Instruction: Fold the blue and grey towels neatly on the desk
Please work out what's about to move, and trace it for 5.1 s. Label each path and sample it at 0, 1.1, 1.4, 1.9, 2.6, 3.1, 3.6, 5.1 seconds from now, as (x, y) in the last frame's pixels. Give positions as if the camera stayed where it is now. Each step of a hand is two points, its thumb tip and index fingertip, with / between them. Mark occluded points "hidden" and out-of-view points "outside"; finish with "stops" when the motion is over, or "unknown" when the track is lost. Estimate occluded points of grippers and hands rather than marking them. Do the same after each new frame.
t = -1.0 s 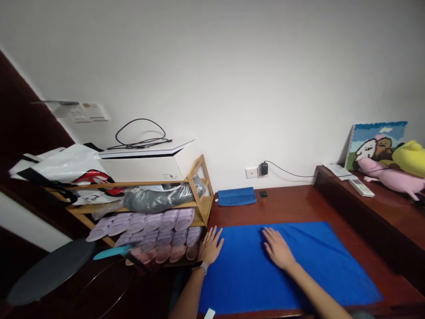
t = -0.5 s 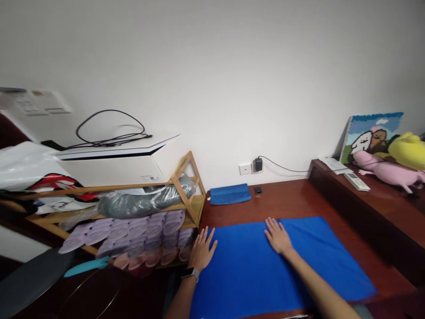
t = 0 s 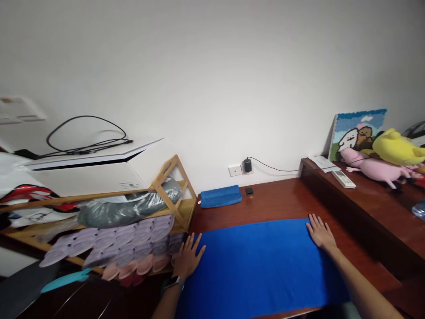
left hand: (204, 246)/(200, 234) (205, 245)/(204, 232) (204, 245)/(202, 232) (203, 246)/(200, 233) (203, 245)/(200, 232) (203, 245)/(200, 232) (204, 245)/(205, 233) (203, 296)/(206, 274)
right hand: (308, 225)/(311, 215) (301, 223)/(305, 214) (305, 223)/(308, 214) (242, 233)/(242, 220) (302, 227)/(305, 216) (303, 224)/(306, 215) (219, 250)/(220, 235) (216, 291)/(218, 267)

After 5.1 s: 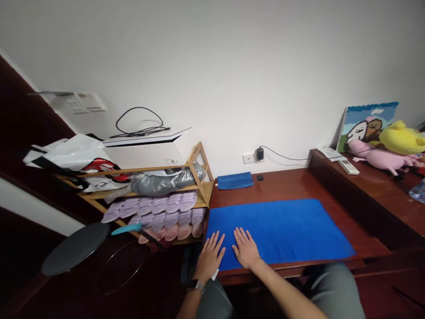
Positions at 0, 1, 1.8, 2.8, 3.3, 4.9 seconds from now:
left hand: (223, 248)/(224, 234) (224, 226)/(225, 218) (225, 218)/(223, 208) (224, 217)/(222, 208) (223, 217)/(221, 207) (338, 248)/(341, 244)
right hand: (234, 245)/(234, 230) (286, 218)/(285, 209) (285, 208)/(285, 199) (308, 204)/(310, 197) (317, 199)/(314, 197) (309, 191)/(307, 193)

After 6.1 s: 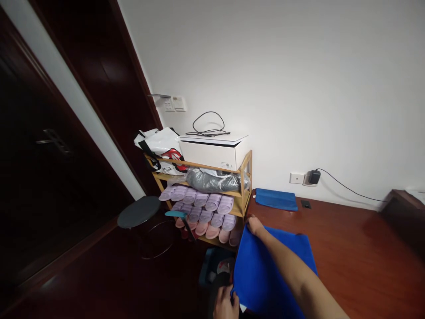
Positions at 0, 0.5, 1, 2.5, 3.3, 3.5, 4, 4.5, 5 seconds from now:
large blue towel with white tag: (274, 269) (277, 272) (287, 261) (317, 270) (343, 234) (343, 241) (378, 260) (316, 271) (307, 267)
left hand: (230, 292)/(234, 284) (235, 287)/(239, 284) (252, 249)/(246, 244) (291, 273)/(284, 269) (297, 183)/(289, 179) (298, 188)/(289, 181) (308, 198)/(297, 188) (289, 214)/(285, 215) (280, 210)/(279, 211)

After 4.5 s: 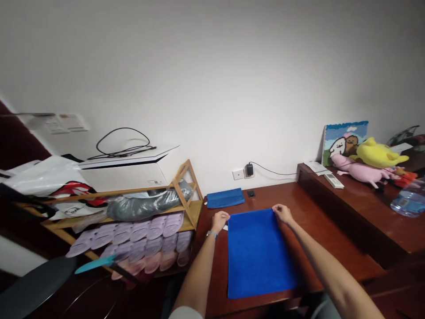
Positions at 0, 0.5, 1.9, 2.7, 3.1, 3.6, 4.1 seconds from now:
large blue towel with white tag: (259, 252) (257, 249) (257, 263) (254, 256) stops
left hand: (232, 213)/(229, 215) (229, 212)/(229, 213) (256, 251)/(256, 244) (266, 231)/(266, 222) (242, 232)/(241, 222) (241, 231)/(239, 220) (248, 231)/(244, 221)
right hand: (273, 206)/(273, 209) (270, 206)/(269, 208) (274, 246)/(270, 231) (269, 228)/(269, 219) stops

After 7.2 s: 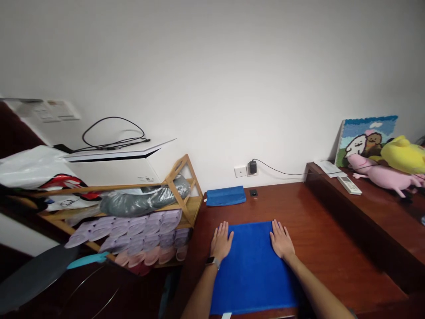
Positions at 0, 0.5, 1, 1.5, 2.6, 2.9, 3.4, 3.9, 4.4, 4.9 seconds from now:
left hand: (235, 233)/(231, 223) (250, 234)/(248, 223) (234, 237)/(229, 227) (226, 237)/(221, 226) (229, 256)/(222, 242) (228, 256)/(223, 241) (273, 276)/(270, 255) (221, 275)/(216, 259) (220, 276)/(216, 259) (272, 238)/(267, 226)
right hand: (271, 232)/(273, 221) (271, 232)/(273, 222) (271, 232)/(273, 221) (278, 253)/(280, 239) (279, 259)/(280, 243) (280, 277)/(282, 258) (281, 278)/(282, 258) (280, 273)/(282, 255) (269, 234)/(272, 223) (270, 235)/(272, 224)

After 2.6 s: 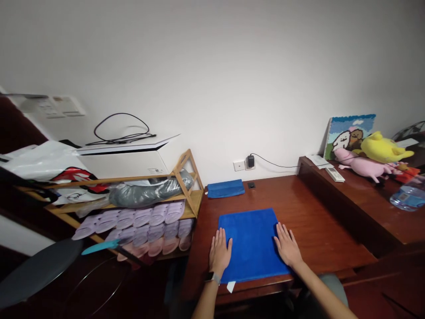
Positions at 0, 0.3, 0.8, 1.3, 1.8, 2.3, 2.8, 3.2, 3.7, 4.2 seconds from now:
left hand: (230, 239)/(224, 228) (230, 239)/(225, 226) (270, 252)/(267, 236) (224, 255)/(219, 242) (223, 256)/(219, 242) (268, 222)/(264, 212) (225, 222)/(222, 213) (226, 221)/(222, 212) (274, 238)/(272, 225) (228, 237)/(224, 226)
right hand: (275, 239)/(276, 226) (276, 253)/(277, 238) (277, 253)/(277, 239) (276, 250)/(277, 236) (266, 219)/(268, 210) (267, 220)/(268, 211) (267, 219)/(269, 210) (272, 236)/(274, 225) stops

